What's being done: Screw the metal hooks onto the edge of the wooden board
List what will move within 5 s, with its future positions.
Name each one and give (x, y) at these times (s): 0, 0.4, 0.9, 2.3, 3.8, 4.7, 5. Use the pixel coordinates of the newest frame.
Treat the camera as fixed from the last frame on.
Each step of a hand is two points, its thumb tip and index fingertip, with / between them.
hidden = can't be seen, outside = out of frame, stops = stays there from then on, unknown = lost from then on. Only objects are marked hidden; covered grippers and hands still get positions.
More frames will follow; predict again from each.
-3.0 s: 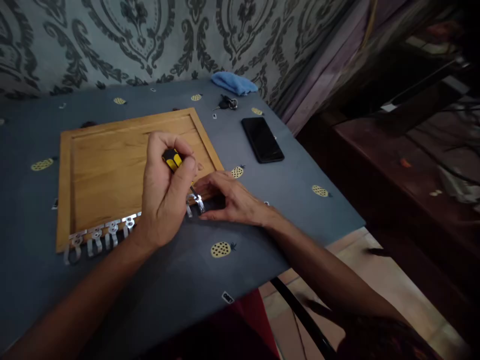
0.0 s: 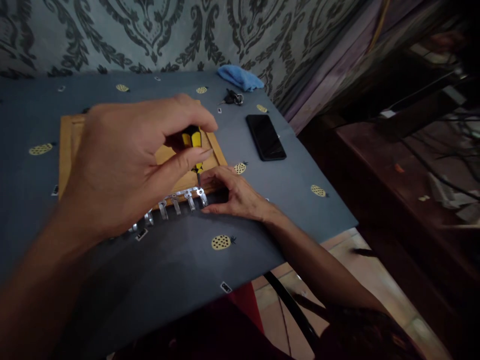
yellow and black screwdriver: (195, 150) (203, 159) (205, 161) (210, 165) (202, 164) (206, 162) (208, 163)
left hand: (208, 143)/(213, 125) (213, 156)/(220, 143) (213, 157)/(221, 153) (222, 165)/(213, 163) (213, 159)/(217, 162) (212, 157)/(223, 151) (209, 158)/(226, 147)

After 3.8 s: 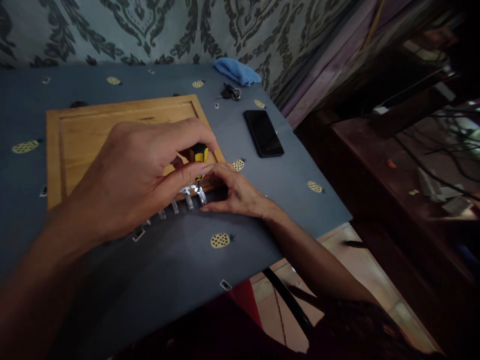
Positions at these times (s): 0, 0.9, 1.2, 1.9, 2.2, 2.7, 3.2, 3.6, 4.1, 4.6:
yellow and black screwdriver: (201, 161) (205, 159) (206, 160) (197, 140) (203, 154) (207, 157) (211, 159) (210, 158) (212, 160) (206, 158)
left hand: (212, 156)/(216, 159) (211, 154)/(222, 147) (208, 155)/(226, 143) (205, 139)/(219, 113) (202, 148)/(223, 138) (208, 151)/(226, 149) (208, 157)/(226, 151) (212, 160)/(216, 159) (213, 160)/(219, 158) (206, 158)/(219, 158)

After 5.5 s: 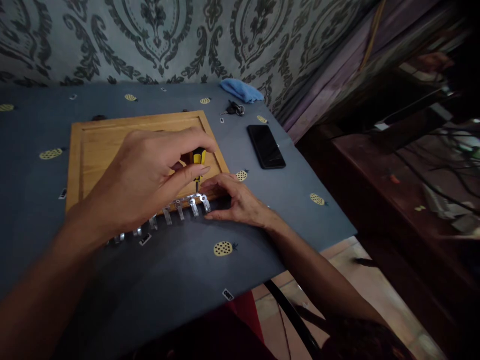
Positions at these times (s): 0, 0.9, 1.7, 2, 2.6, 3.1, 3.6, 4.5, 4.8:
yellow and black screwdriver: (199, 164) (205, 168) (203, 168) (203, 168) (208, 172) (211, 175) (213, 173) (206, 167) (211, 172)
left hand: (207, 163)/(215, 158) (211, 166)/(221, 172) (209, 166)/(216, 174) (212, 163)/(214, 175) (213, 163)/(219, 174) (215, 174)/(228, 167) (217, 170)/(224, 176) (214, 164)/(218, 162) (217, 164)/(220, 173)
right hand: (203, 218)/(201, 191) (198, 196)/(199, 152) (214, 216)/(201, 169) (209, 221)/(197, 170) (208, 216)/(197, 173) (209, 217)/(198, 185) (209, 216)/(197, 185) (208, 216)/(196, 175) (208, 216)/(195, 175)

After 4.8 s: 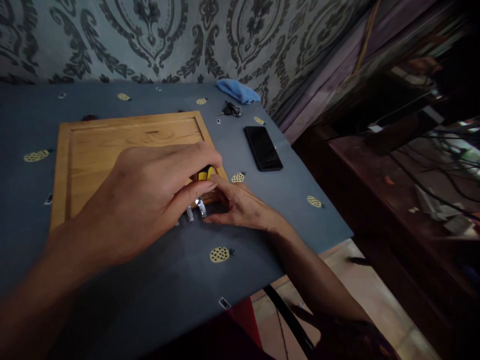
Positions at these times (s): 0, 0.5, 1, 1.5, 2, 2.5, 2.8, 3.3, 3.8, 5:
left hand: (211, 169)/(214, 178) (211, 176)/(221, 177) (208, 175)/(221, 173) (212, 175)/(221, 176) (207, 172)/(211, 178) (210, 170)/(224, 163) (208, 173)/(223, 168) (214, 172)/(220, 174) (210, 167)/(218, 166) (209, 170)/(220, 165)
right hand: (204, 221)/(190, 178) (204, 220)/(192, 187) (204, 219)/(192, 187) (204, 219)/(194, 190) (204, 221)/(195, 196) (204, 219)/(196, 197) (204, 219)/(195, 195) (204, 219)/(200, 202) (204, 220)/(194, 193) (204, 220)/(196, 197)

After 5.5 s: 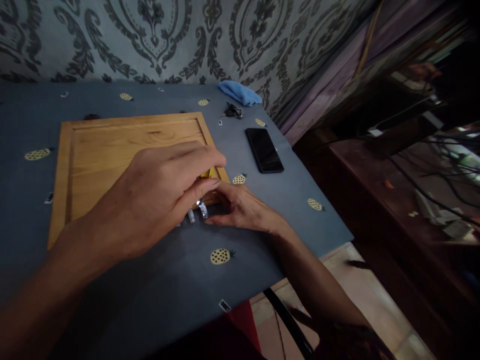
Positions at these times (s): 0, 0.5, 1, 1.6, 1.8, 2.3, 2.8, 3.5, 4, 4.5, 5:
yellow and black screwdriver: (209, 175) (206, 175) (206, 176) (206, 177) (194, 166) (197, 174) (200, 177) (198, 176) (205, 179) (177, 165) (201, 177)
left hand: (212, 174)/(221, 171) (205, 169)/(211, 183) (205, 173)/(209, 185) (207, 173)/(211, 187) (198, 164)/(203, 169) (205, 171)/(207, 183) (205, 173)/(202, 192) (209, 170)/(202, 189) (209, 173)/(213, 190) (181, 160)/(187, 162) (204, 174)/(211, 185)
right hand: (205, 220)/(199, 199) (205, 220)/(196, 194) (205, 221)/(196, 197) (204, 220)/(194, 194) (205, 222)/(191, 183) (205, 222)/(192, 183) (207, 222)/(194, 181) (214, 213)/(198, 176) (218, 208)/(199, 177) (216, 186)/(209, 171) (213, 201)/(200, 186)

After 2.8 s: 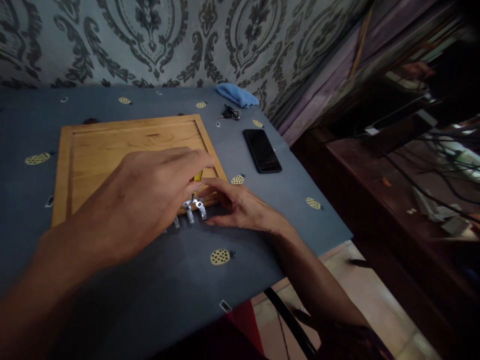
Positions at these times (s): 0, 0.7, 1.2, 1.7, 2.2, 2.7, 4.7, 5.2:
yellow and black screwdriver: (197, 178) (196, 177) (203, 180) (175, 167) (198, 178) (199, 179) (184, 162) (196, 173)
left hand: (202, 174)/(200, 193) (206, 171)/(199, 190) (206, 174)/(210, 191) (179, 162)/(185, 164) (202, 175)/(209, 186) (202, 178)/(207, 187) (189, 165)/(203, 154) (196, 166)/(205, 179)
right hand: (206, 223)/(193, 183) (213, 214)/(197, 178) (217, 209)/(198, 178) (215, 187)/(208, 173) (212, 202)/(198, 187) (209, 221)/(193, 192) (204, 220)/(189, 188) (203, 221)/(192, 192)

